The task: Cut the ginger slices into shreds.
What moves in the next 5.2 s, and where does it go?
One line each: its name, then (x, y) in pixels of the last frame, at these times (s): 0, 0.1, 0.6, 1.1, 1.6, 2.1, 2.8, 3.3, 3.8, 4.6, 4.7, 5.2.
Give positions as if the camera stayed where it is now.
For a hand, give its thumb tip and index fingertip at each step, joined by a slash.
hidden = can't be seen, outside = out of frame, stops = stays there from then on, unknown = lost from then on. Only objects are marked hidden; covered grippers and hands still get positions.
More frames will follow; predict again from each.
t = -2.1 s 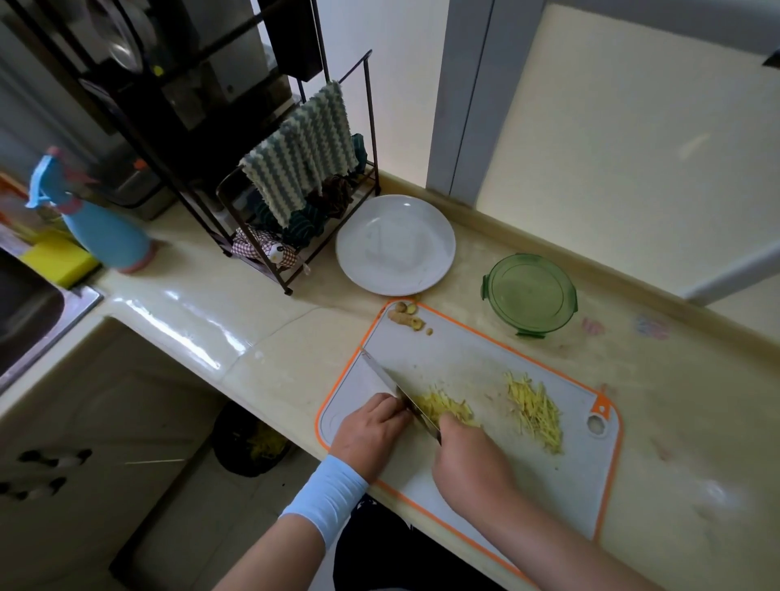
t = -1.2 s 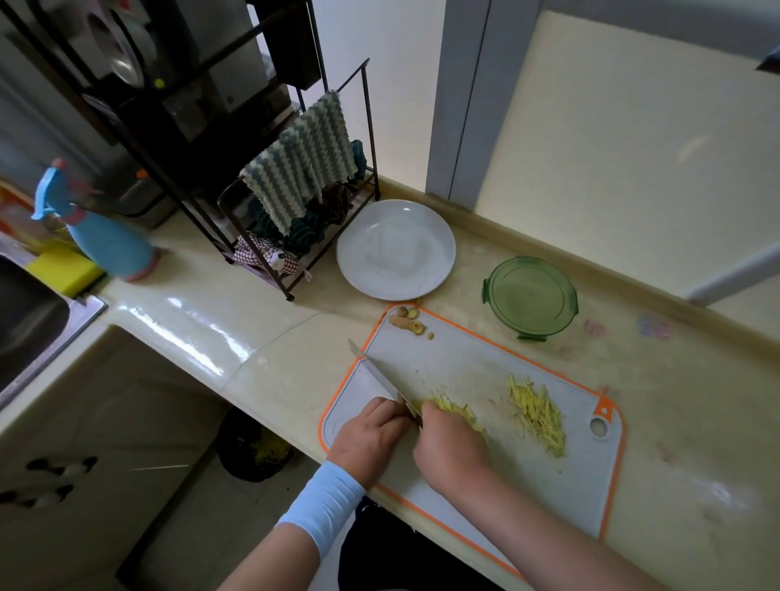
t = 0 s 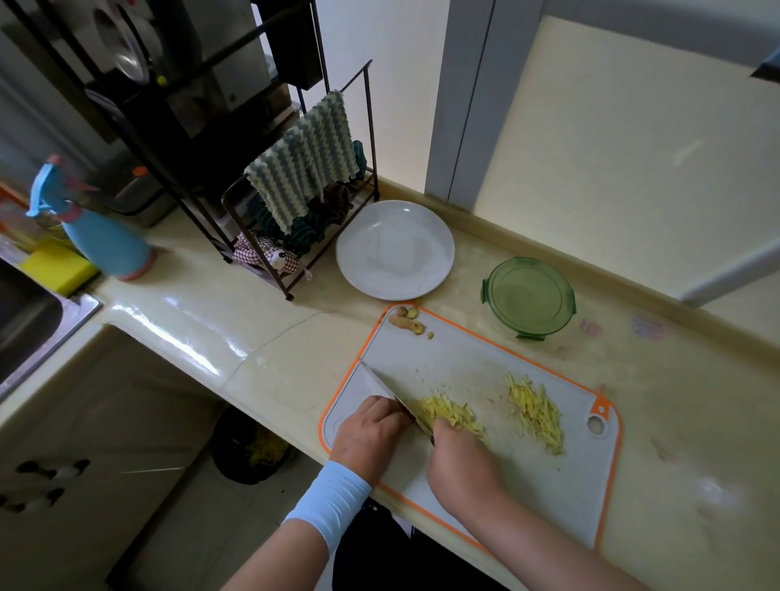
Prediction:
steel cleaver with black handle: (400, 402) (388, 388) (388, 387) (388, 391) (380, 384) (385, 387) (390, 399) (386, 396) (391, 402) (373, 384) stops
left hand: (401, 432)/(410, 422) (399, 429)/(408, 422) (404, 417)/(406, 421) (400, 418)/(408, 420) (399, 416)/(405, 421) (400, 417)/(404, 420) (393, 423)/(402, 420) (396, 417)/(401, 420) stops
right hand: (446, 446)/(435, 439) (432, 431)/(424, 421) (431, 430)/(423, 421) (432, 432)/(424, 422) (423, 424)/(417, 415) (423, 429)/(420, 422) (441, 440)/(430, 432) (437, 438)/(427, 433) (441, 446)/(432, 443) (418, 427)/(413, 419) (417, 424)/(412, 417) (410, 417)/(413, 417)

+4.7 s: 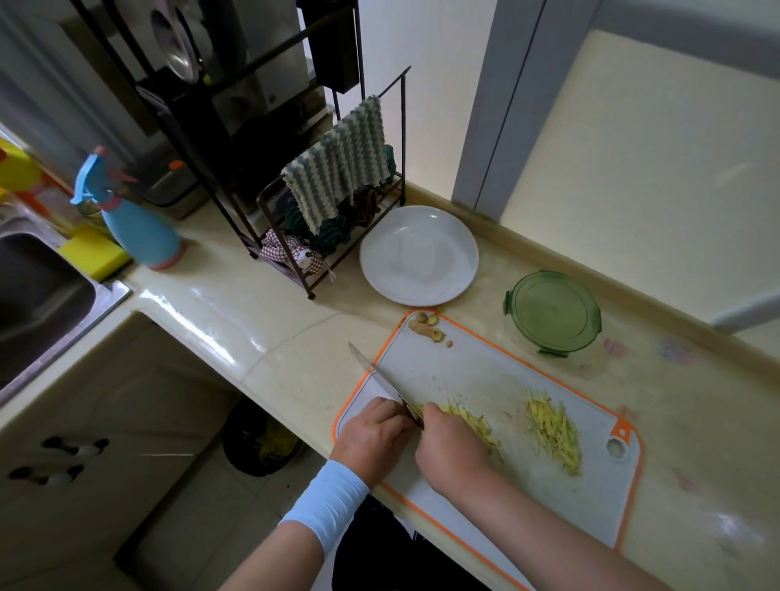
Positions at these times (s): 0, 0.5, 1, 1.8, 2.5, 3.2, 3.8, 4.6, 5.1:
steel cleaver with black handle: (390, 389) (394, 393) (392, 394) (415, 422) (391, 393) (401, 409) (409, 421) (384, 397) (382, 398)
right hand: (432, 432)/(427, 425) (426, 425)/(429, 426) (431, 433)/(426, 424) (456, 465)/(452, 464) (430, 435)/(426, 425) (446, 454)/(439, 446) (451, 464)/(445, 458) (430, 438)/(423, 427) (433, 438)/(424, 417)

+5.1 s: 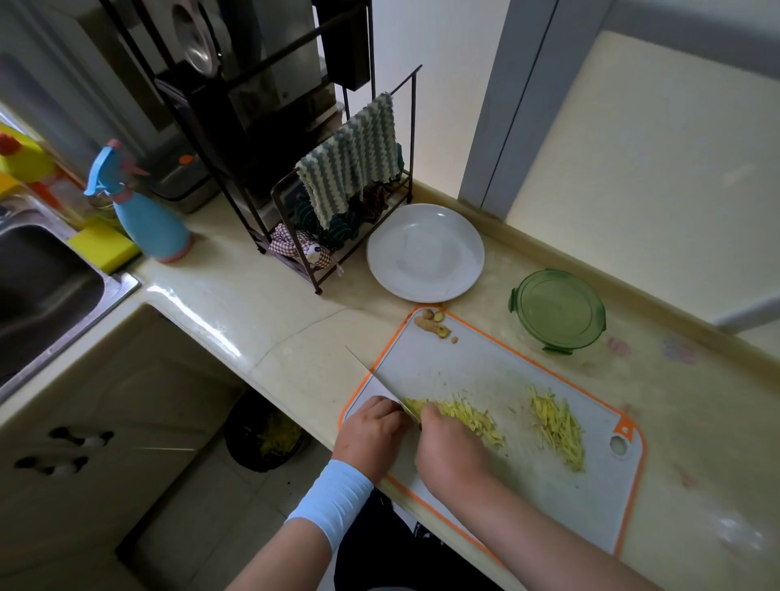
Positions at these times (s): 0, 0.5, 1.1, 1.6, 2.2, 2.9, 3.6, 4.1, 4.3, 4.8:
steel cleaver with black handle: (389, 391) (389, 392) (392, 398) (382, 388) (384, 390) (396, 405) (383, 392) (388, 399) (374, 384) (368, 383)
left hand: (403, 419)/(409, 426) (402, 421)/(408, 424) (401, 417)/(408, 422) (402, 416)/(406, 425) (400, 418)/(404, 425) (398, 419)/(402, 424) (395, 418)/(401, 425) (394, 417)/(402, 421) (394, 415)/(398, 423) (387, 417)/(395, 427)
right hand: (438, 431)/(429, 411) (438, 434)/(428, 418) (440, 440)/(430, 427) (426, 426)/(418, 415) (428, 431)/(422, 419) (443, 450)/(432, 441) (423, 436)/(419, 425) (432, 446)/(425, 438) (416, 427)/(409, 419) (412, 423)/(406, 416)

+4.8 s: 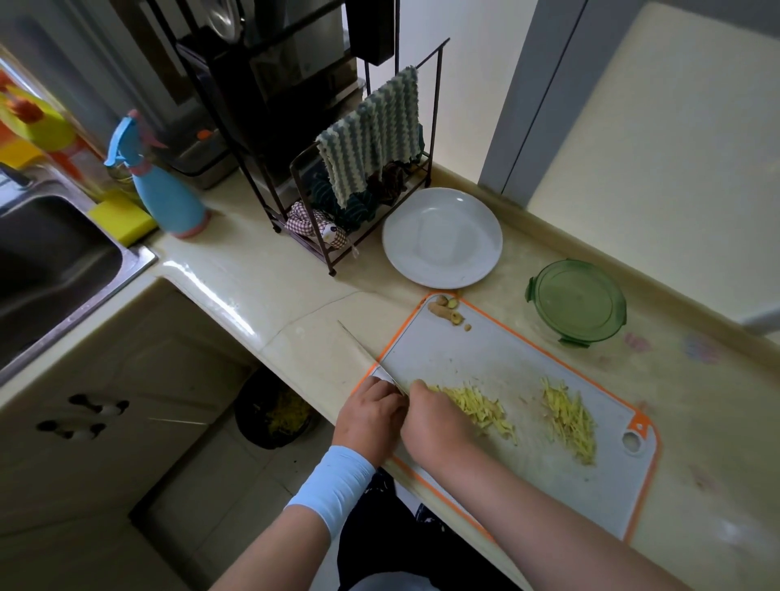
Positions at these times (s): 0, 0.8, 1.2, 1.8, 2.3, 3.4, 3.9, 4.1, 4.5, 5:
steel cleaver with black handle: (379, 366) (396, 380) (387, 371) (386, 371) (385, 368) (502, 398) (521, 411) (533, 404) (549, 393) (483, 420)
pile of yellow ginger shreds: (475, 407) (475, 407) (475, 407) (475, 407) (475, 407) (534, 418) (556, 417) (508, 390) stops
left hand: (397, 400)/(404, 411) (396, 411)/(405, 413) (397, 406)/(405, 415) (398, 406)/(405, 418) (398, 409)/(404, 418) (423, 382)/(437, 356) (419, 391)/(440, 364) (479, 415)/(517, 389) (467, 433)/(526, 412) (431, 361)/(455, 364)
right hand: (422, 408)/(416, 400) (441, 428)/(433, 419) (429, 416)/(423, 408) (424, 412)/(421, 408) (423, 410)/(425, 407) (529, 448)/(533, 473) (561, 450)/(574, 477) (568, 466)/(574, 480) (581, 434)/(570, 460) (533, 460)/(555, 446)

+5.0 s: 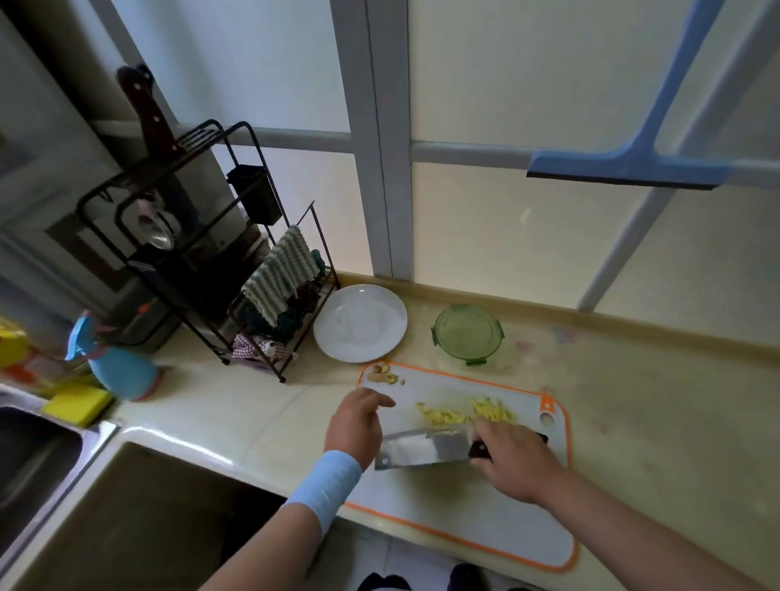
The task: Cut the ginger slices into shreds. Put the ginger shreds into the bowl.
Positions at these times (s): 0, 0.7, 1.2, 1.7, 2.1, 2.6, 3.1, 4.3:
steel cleaver with black handle: (430, 446) (449, 441) (433, 439) (442, 445) (427, 463) (434, 489) stops
left hand: (371, 413)/(390, 409) (406, 436)/(441, 407) (390, 419)/(418, 389) (420, 446)/(446, 420) (398, 410)/(407, 411) (438, 379)/(440, 367) (440, 330)/(431, 319) (434, 320)/(426, 309)
right hand: (469, 457)/(480, 441) (459, 448)/(467, 434) (450, 443)/(460, 428) (449, 450)/(457, 435) (472, 475)/(475, 467) (491, 416)/(489, 411) (488, 333)/(489, 317) (473, 336)/(476, 337)

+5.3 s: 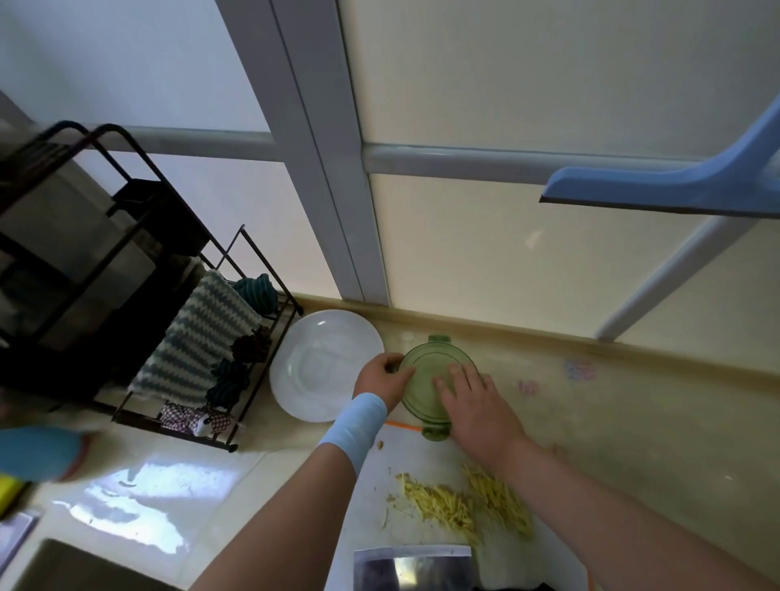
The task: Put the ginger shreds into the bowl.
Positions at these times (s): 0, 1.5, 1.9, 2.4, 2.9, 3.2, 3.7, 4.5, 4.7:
steel cleaver with black handle: (418, 570) (418, 570) (418, 570) (418, 570) (418, 570) (437, 557) (452, 514) (515, 476) (484, 483)
round green plastic lid: (434, 381) (445, 343) (453, 348) (524, 380) (530, 381) stops
clear round plastic bowl: (429, 392) (437, 382) (431, 377) (425, 383) stops
pile of yellow ginger shreds: (439, 503) (439, 503) (439, 503) (439, 503) (439, 503) (439, 503) (450, 529) (447, 497) (433, 492)
pile of yellow ginger shreds: (500, 500) (500, 500) (500, 500) (500, 500) (500, 500) (500, 500) (500, 500) (495, 500) (468, 510)
left hand: (412, 369)/(405, 358) (410, 367)/(410, 342) (381, 380)/(388, 349) (505, 388)/(508, 359) (488, 441)/(488, 408) (469, 523)/(471, 487) (423, 571)/(419, 550) (449, 522)/(420, 469) (448, 523)/(406, 471)
right hand: (463, 429)/(447, 386) (455, 357)/(447, 337) (470, 365)/(458, 345) (548, 408)/(529, 389) (539, 437)/(511, 418) outside outside/(510, 587) (558, 573)/(558, 588) (525, 574)/outside

